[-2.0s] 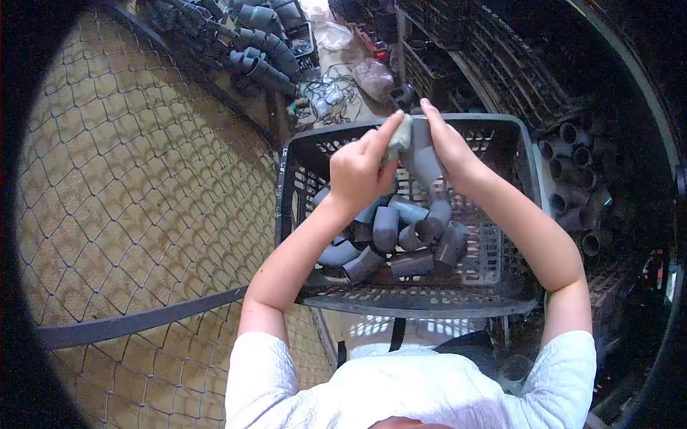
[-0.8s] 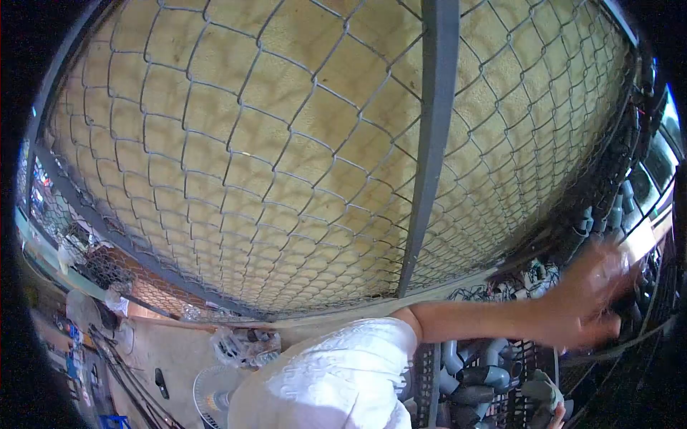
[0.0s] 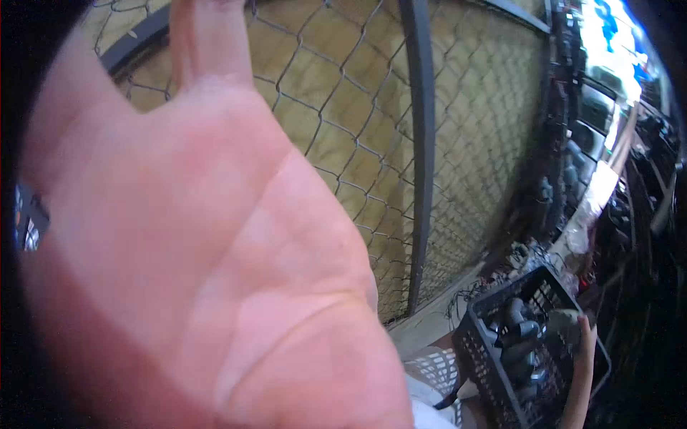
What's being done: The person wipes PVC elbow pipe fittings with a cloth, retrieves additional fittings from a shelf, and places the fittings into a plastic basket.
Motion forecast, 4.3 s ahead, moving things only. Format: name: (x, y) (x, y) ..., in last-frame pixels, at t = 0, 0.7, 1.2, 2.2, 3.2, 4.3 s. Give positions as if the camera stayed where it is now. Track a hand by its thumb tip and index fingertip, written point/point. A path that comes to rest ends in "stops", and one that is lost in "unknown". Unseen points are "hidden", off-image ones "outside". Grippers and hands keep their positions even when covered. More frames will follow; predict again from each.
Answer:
pale green cloth: (561, 321) (566, 338) hidden hidden (555, 334) (594, 299)
grey PVC elbow fitting: (574, 332) (584, 324) hidden hidden (574, 329) (599, 322)
right hand: (584, 315)/(583, 312) (569, 332)/(587, 319) (549, 340)/(570, 311) (547, 350)/(569, 320) (561, 339)/(575, 322) (604, 309)/(599, 309)

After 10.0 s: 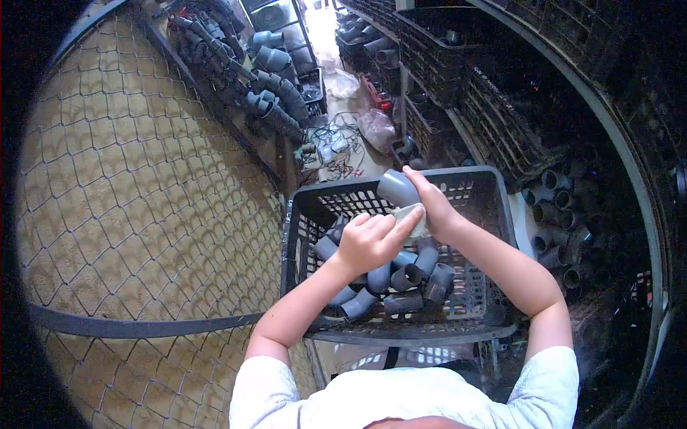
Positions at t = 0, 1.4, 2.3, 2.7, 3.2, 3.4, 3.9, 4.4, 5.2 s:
pale green cloth: (411, 220) (391, 199) (416, 230) (413, 227) (377, 192) (406, 219) (373, 196) (410, 229) (400, 206)
left hand: (391, 227)/(407, 197) (383, 211)/(391, 177) (390, 236)/(415, 209) (389, 234)/(411, 205) (376, 216)/(387, 180) (386, 228)/(404, 195) (373, 212)/(376, 176) (390, 236)/(408, 203) (392, 222)/(404, 193)

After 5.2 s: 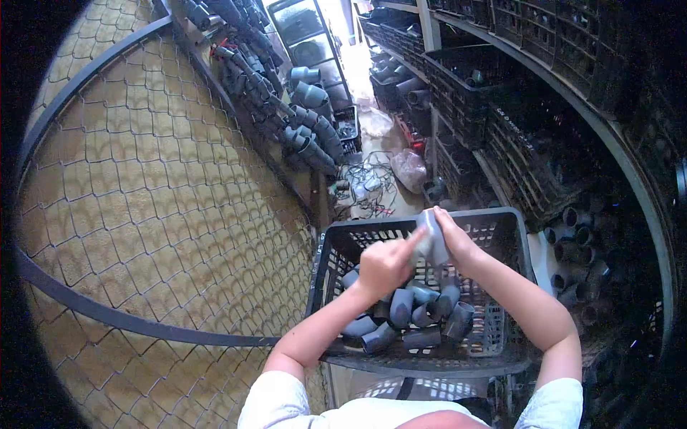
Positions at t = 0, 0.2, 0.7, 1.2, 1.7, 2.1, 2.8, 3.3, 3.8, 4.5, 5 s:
pale green cloth: (423, 245) (439, 268) (416, 240) (422, 249) (423, 241) (404, 226) (406, 234) (426, 254) (405, 229) stops
grey PVC elbow fitting: (434, 234) (431, 234) (432, 238) (428, 235) (426, 231) (429, 234) (427, 238) (413, 228) (425, 234) (426, 215) (603, 197)
left hand: (416, 260)/(428, 233) (422, 272)/(442, 247) (405, 254)/(418, 222) (412, 256)/(418, 236) (405, 248)/(416, 229) (401, 241)/(406, 220) (406, 246)/(406, 226) (411, 259)/(420, 234) (402, 246)/(413, 217) (399, 238)/(403, 210) (400, 240)/(407, 213)
right hand: (436, 207)/(421, 218) (437, 205)/(419, 215) (437, 206)/(428, 231) (424, 207)/(412, 222) (426, 212)/(418, 217) (424, 211)/(418, 209) (418, 215)/(411, 215) (422, 221)/(411, 218) (429, 214)/(413, 211) (426, 218)/(430, 195) (602, 201)/(616, 183)

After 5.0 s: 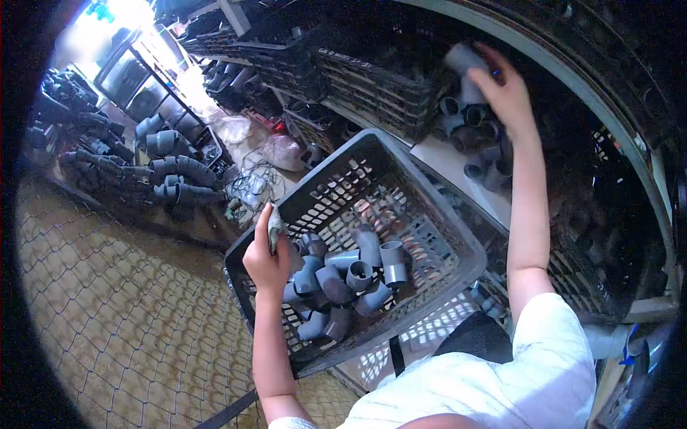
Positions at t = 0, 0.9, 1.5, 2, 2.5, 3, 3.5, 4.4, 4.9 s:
pale green cloth: (275, 225) (288, 229) (258, 228) (211, 240) (219, 265) (234, 309) (247, 326) (222, 312) (300, 221)
grey PVC elbow fitting: (368, 247) (368, 247) (368, 247) (368, 247) (359, 244) (340, 233) (335, 225) (288, 239) (269, 203)
left hand: (279, 232)/(266, 204) (288, 239)/(281, 209) (264, 230)/(240, 217) (210, 231)/(191, 225) (196, 250)/(187, 237) (222, 298)/(215, 292) (208, 299)/(206, 285) (211, 304)/(207, 296) (285, 238)/(283, 211)
right hand: (468, 71)/(477, 47) (528, 63)/(539, 66) (381, 126)/(407, 124) (360, 248)/(360, 223) (359, 242)/(356, 219) (335, 226)/(350, 208) (322, 209)/(339, 205) (287, 221)/(268, 206) (262, 166)/(255, 193)

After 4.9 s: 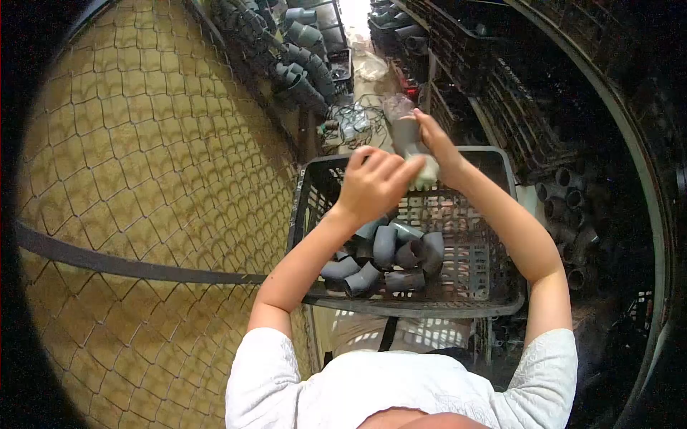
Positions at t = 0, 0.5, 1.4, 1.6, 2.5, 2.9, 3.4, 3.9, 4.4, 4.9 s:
pale green cloth: (423, 171) (392, 144) (395, 151) (410, 163) (406, 163) (408, 173) (392, 151) (403, 166) (407, 160) (393, 156)
grey PVC elbow fitting: (409, 139) (408, 158) (408, 168) (403, 144) (408, 153) (396, 146) (410, 166) (408, 152) (414, 147) (413, 171)
left hand: (400, 174)/(417, 153) (386, 163)/(396, 139) (385, 163)/(391, 138) (390, 172)/(402, 147) (391, 175)/(403, 148) (388, 182)/(400, 153) (384, 165)/(390, 139) (387, 175)/(398, 152) (386, 170)/(399, 140) (391, 171)/(396, 141)
right hand: (418, 109)/(395, 124) (406, 117)/(390, 127) (406, 126)/(391, 148) (408, 120)/(393, 140) (411, 120)/(397, 143) (400, 120)/(388, 144) (406, 127)/(393, 150) (408, 119)/(396, 149) (408, 118)/(398, 145) (401, 128)/(396, 154)

